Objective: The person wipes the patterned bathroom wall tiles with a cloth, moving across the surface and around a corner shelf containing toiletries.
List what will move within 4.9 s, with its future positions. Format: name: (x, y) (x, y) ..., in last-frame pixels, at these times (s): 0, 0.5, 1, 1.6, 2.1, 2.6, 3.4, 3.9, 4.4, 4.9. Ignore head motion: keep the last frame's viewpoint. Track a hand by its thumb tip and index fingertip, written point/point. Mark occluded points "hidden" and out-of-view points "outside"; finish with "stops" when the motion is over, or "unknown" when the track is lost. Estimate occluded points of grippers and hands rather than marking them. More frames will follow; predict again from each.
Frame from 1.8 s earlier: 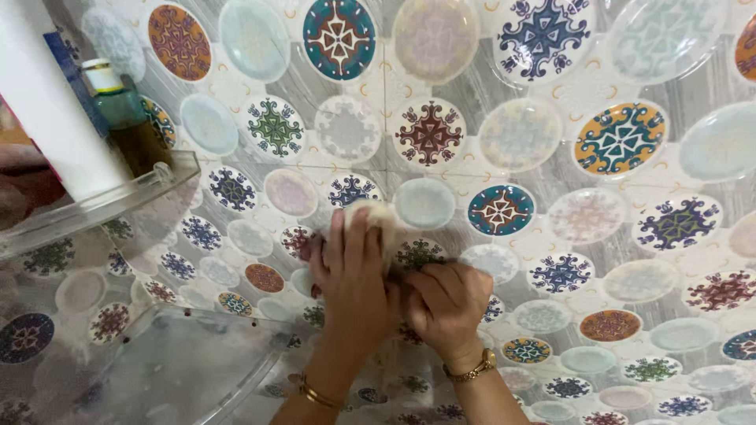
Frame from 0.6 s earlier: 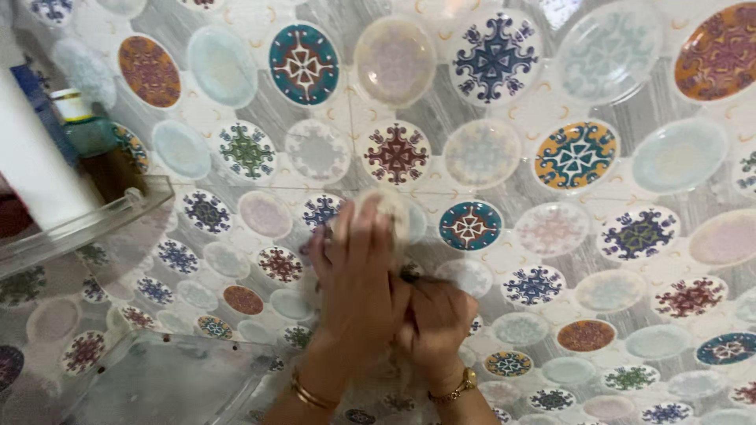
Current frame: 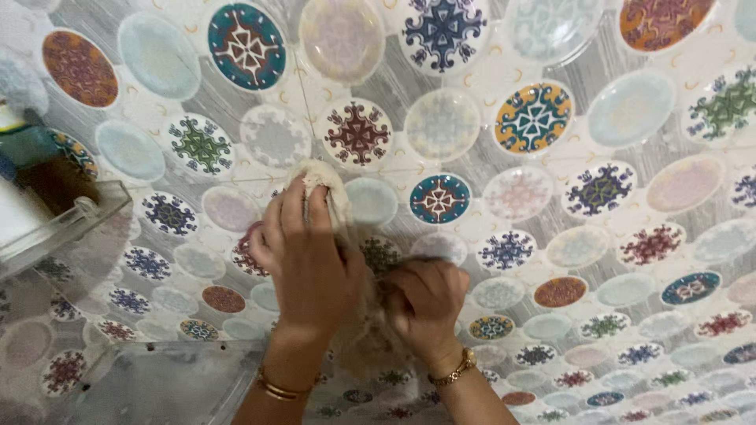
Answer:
cream cleaning cloth: (337, 230) (404, 288) (572, 207) (360, 317) (252, 291) (265, 305) (168, 314) (162, 313) (155, 323) (150, 364)
left hand: (351, 239)/(324, 191) (363, 291)/(359, 246) (273, 277)/(229, 247) (267, 308)/(224, 270) (230, 389)/(201, 336) (211, 412)/(197, 371) (188, 411)/(177, 389) outside/(139, 397) outside outside
right hand: (396, 282)/(389, 276) (352, 293)/(375, 251) (555, 207)/(611, 176) (365, 331)/(357, 287) (217, 290)/(200, 257) (202, 313)/(173, 289) (134, 358)/(112, 353) (115, 354)/(114, 348) (96, 361)/(94, 355) (40, 387)/(49, 383)

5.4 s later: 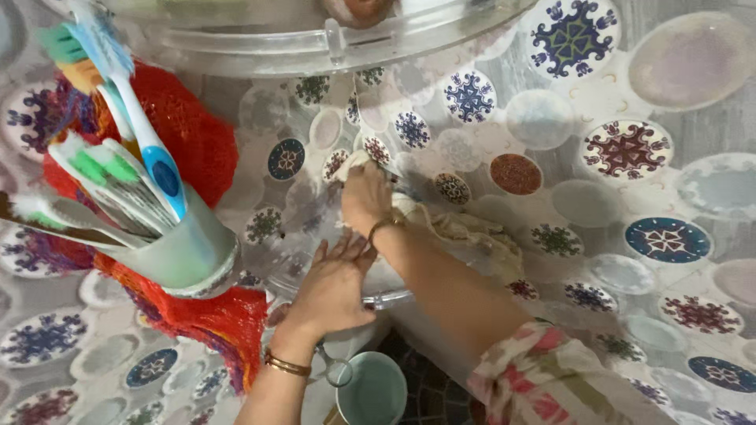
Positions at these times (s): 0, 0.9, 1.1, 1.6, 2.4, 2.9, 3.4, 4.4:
cream cleaning cloth: (416, 215) (418, 222) (420, 220) (422, 218) (409, 209) (413, 212) (378, 187) (352, 199)
left hand: (374, 316)/(373, 250) (375, 314)/(376, 259) (375, 314)/(378, 258) (378, 315)/(379, 262) (378, 321)/(384, 252) (377, 325)/(383, 255) (391, 336)/(375, 253) (377, 341)/(362, 263)
right hand: (355, 179)/(352, 185) (348, 200)/(344, 196) (353, 195)/(353, 191) (340, 200)/(334, 189) (341, 160)/(339, 135) (344, 175)/(347, 148) (306, 180)/(327, 143) (319, 127)/(325, 133)

